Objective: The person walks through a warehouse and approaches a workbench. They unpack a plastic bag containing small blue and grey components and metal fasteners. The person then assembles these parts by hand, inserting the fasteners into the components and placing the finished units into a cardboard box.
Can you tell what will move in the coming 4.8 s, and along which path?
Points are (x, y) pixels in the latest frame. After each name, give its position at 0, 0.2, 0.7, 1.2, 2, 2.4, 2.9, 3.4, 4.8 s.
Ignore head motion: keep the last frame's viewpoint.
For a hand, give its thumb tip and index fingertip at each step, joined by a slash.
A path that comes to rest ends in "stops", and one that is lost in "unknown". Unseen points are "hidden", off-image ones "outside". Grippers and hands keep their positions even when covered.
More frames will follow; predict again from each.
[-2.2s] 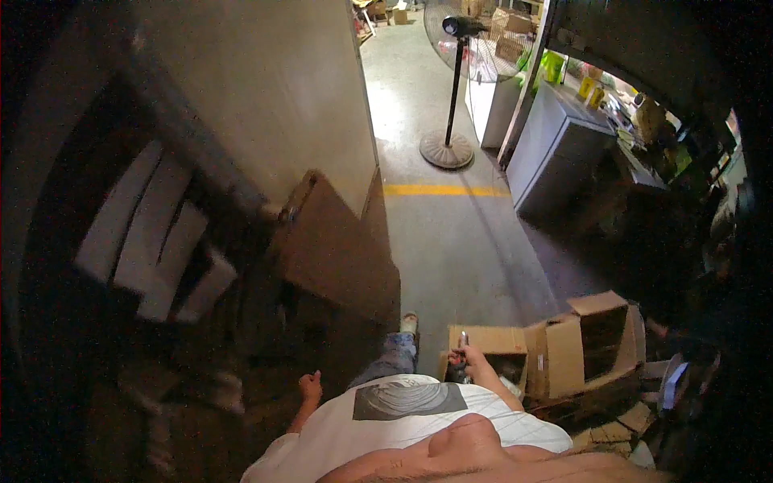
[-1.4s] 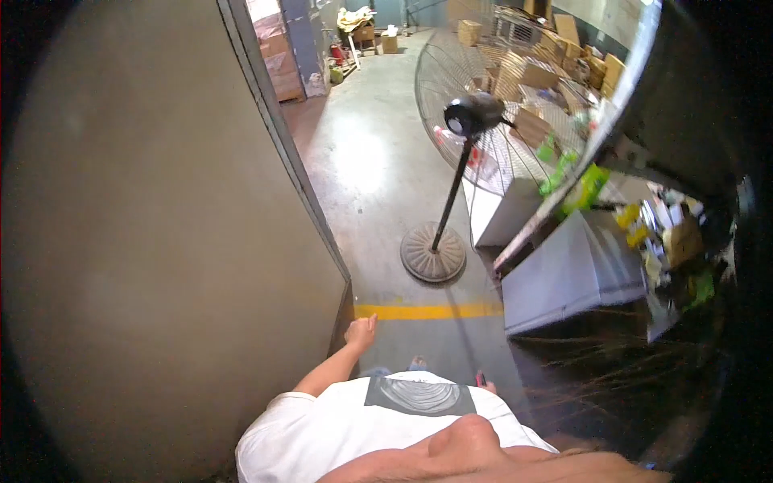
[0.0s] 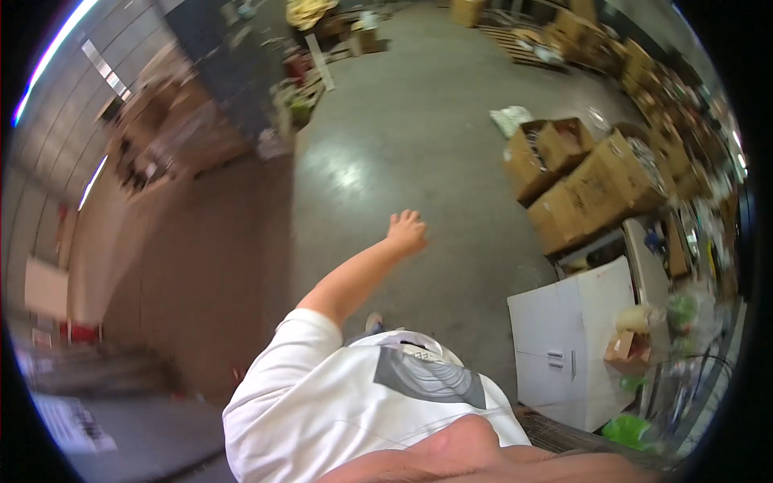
red and black utility knife: hidden hidden (495, 186) (479, 161) (556, 87) (559, 116) hidden hidden (599, 126)
large clear plastic bag: (598, 118) (598, 118) (598, 118) (598, 118) (598, 118) (598, 118) (598, 118) (598, 118) (644, 134)
left hand: (423, 245)/(421, 233) (425, 198)/(423, 188) (375, 172)/(368, 176) (411, 98)/(407, 101) (470, 69)/(466, 70) (530, 56)/(527, 58) (573, 94)/(569, 93) (586, 123)/(586, 124) (653, 142)/(651, 143)
right hand: (462, 340)/(463, 338) (478, 340)/(479, 341) (500, 198)/(502, 199) (490, 167)/(492, 173) (554, 88)/(555, 91) (556, 112)/(554, 117) (588, 120)/(587, 124) (592, 128)/(592, 132) (598, 121)/(596, 123)

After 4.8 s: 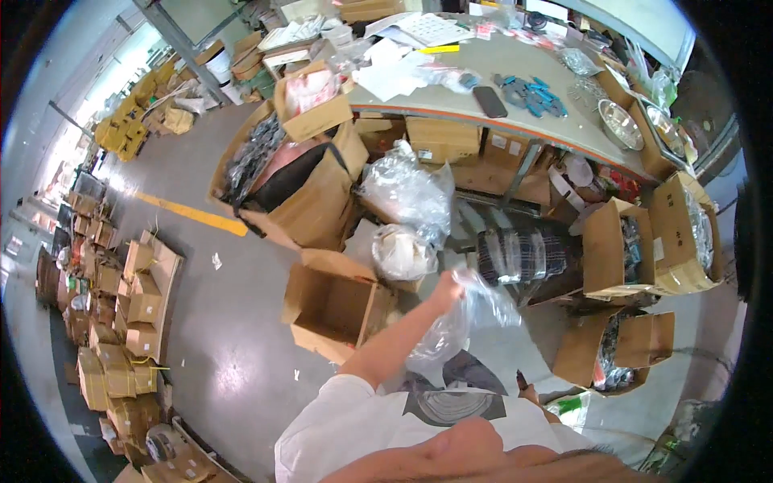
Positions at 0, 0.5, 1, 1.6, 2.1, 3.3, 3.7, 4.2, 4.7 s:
red and black utility knife: (522, 382) (534, 348) (534, 317) (541, 227) (513, 234) (521, 246) (525, 239) (533, 235) (551, 250)
large clear plastic bag: (465, 314) (409, 185) (410, 182) (407, 185) (400, 201) (444, 184) stops
stool with taped plaid cushion: (522, 256) (522, 256) (522, 256) (522, 256) (522, 256) (522, 256) (522, 256) (558, 271) (541, 282)
left hand: (469, 280)/(470, 280) (372, 174)/(367, 182) (426, 223)/(426, 210) (459, 225)/(462, 210) (411, 218)/(404, 211) (478, 254)/(479, 242) (475, 249)/(474, 248) (490, 258)/(492, 256) (512, 260)/(508, 255)
right hand: (521, 391)/(527, 388) (531, 360)/(539, 357) (534, 326)/(539, 325) (543, 235)/(548, 231) (516, 240)/(521, 233) (526, 254)/(532, 253) (528, 247)/(534, 245) (531, 246)/(538, 245) (551, 263)/(552, 263)

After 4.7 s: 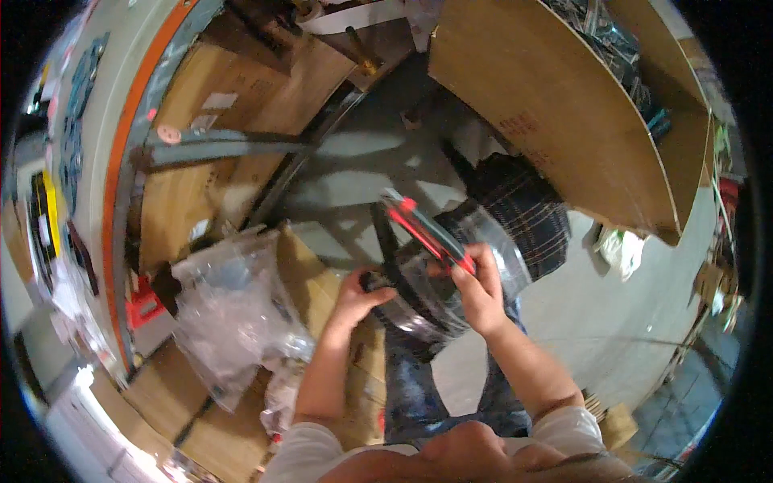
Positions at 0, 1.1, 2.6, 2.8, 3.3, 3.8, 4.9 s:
red and black utility knife: (429, 232) hidden (504, 301) (391, 346) (282, 357) (205, 309) outside
stool with taped plaid cushion: (469, 256) (358, 230) (355, 395) (355, 395) (355, 395) (355, 395) hidden
small metal pin: hidden hidden (490, 359) (416, 393) (259, 428) hidden hidden
left hand: (392, 291)/(382, 269) (277, 313)/(278, 310) (460, 352)/(465, 353) (353, 414)/(368, 419) (256, 430)/(257, 421) (218, 408)/(219, 397) outside
right hand: (452, 270)/(455, 256) (494, 140)/(495, 128) (502, 394)/(497, 389) (386, 458)/(375, 452) (276, 474)/(233, 456) (175, 412)/(122, 380) unknown

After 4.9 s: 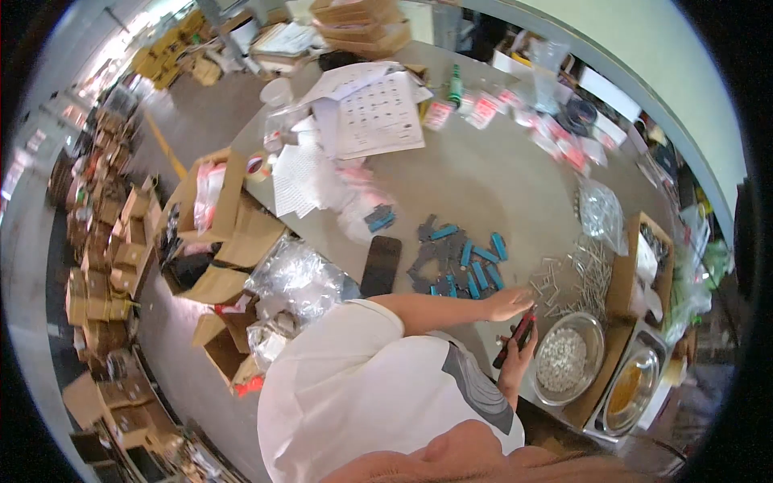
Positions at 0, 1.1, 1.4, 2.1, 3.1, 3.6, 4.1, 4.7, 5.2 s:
red and black utility knife: (516, 337) (270, 192) stops
large clear plastic bag: (302, 280) (302, 280) (302, 280) (302, 280) (296, 287) (315, 326) (363, 315) (305, 294) (230, 298)
stool with taped plaid cushion: hidden hidden (363, 358) (357, 356) (328, 346) stops
left hand: (528, 302)/(532, 295) (284, 253)/(276, 248) (364, 372)/(365, 367) (376, 357)/(376, 357) (337, 287)/(337, 282) (343, 336)/(336, 328) (342, 277)/(340, 269) (275, 271)/(277, 272) (228, 308)/(225, 309)
right hand: (511, 340)/(529, 321) (446, 346)/(449, 338) (458, 356)/(461, 352) (461, 355)/(466, 352) (467, 334)/(470, 335) (350, 330)/(350, 317) (403, 343)/(407, 339) (328, 316)/(328, 310) (312, 317)/(305, 323)

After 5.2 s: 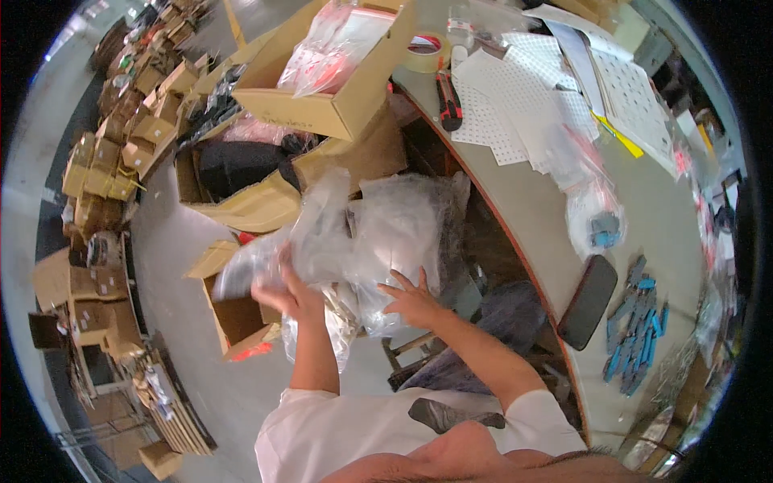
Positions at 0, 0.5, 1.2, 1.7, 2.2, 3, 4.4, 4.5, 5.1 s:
large clear plastic bag: (296, 248) (369, 250) (413, 273) stops
small zip bag of blue and grey parts: (605, 229) (605, 229) (605, 229) (583, 200) (615, 313) (529, 436) (568, 406) (570, 406) (567, 412)
blue and grey plastic component: hidden hidden (615, 367) (615, 367) (616, 380) (588, 425) hidden hidden hidden
small metal fastener: hidden hidden hidden hidden hidden hidden (658, 371) (661, 370) (600, 426)
left hand: (286, 264)/(277, 261) (394, 279)/(398, 264) (597, 254)/(609, 237) (588, 216)/(591, 191) (632, 309)/(636, 294) (555, 428)/(551, 435) (559, 430)/(580, 407) (560, 430)/(581, 407) (558, 433)/(578, 416)
right hand: (406, 308)/(389, 313) (426, 335)/(412, 324) (527, 388)/(532, 380) (592, 386)/(601, 383) (605, 383)/(615, 380) (588, 422)/(596, 413) (656, 376)/(661, 372) (656, 376)/(660, 371) (609, 426)/(611, 424)

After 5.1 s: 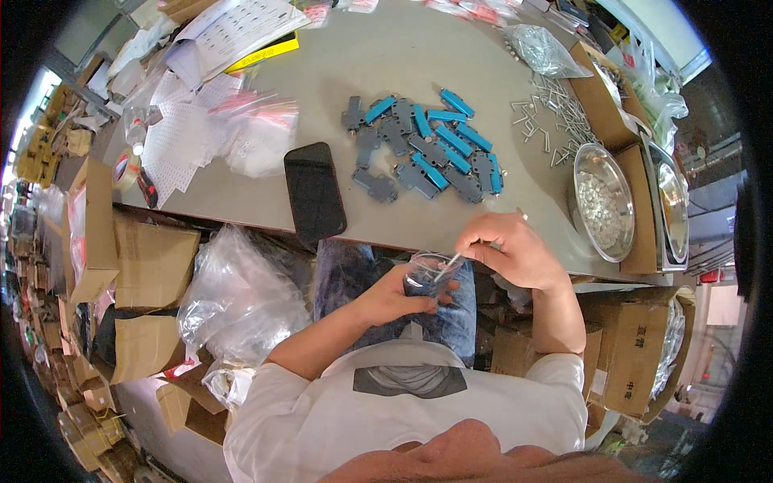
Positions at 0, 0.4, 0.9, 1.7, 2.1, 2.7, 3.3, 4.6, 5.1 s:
small zip bag of blue and grey parts: (429, 278) (423, 280) (427, 276) (427, 281) (430, 277) (444, 271) (476, 297) (483, 332) (483, 336)
small metal fastener: (452, 262) (435, 268) hidden hidden hidden hidden hidden hidden hidden
left hand: (435, 305)/(449, 268) (438, 306)/(448, 275) (444, 304)/(450, 273) (446, 299)/(447, 271) (445, 298)/(449, 270) (433, 271)/(436, 263) (456, 292)/(459, 287) (469, 314)/(470, 313) (469, 319)/(467, 318)
right hand: (469, 250)/(466, 246) (447, 283)/(448, 270) (454, 284)/(455, 270) (451, 288)/(451, 279) (455, 281)/(457, 273) (456, 285)/(457, 278) (464, 298)/(472, 288) (485, 330)/(497, 326) (495, 337)/(505, 332)

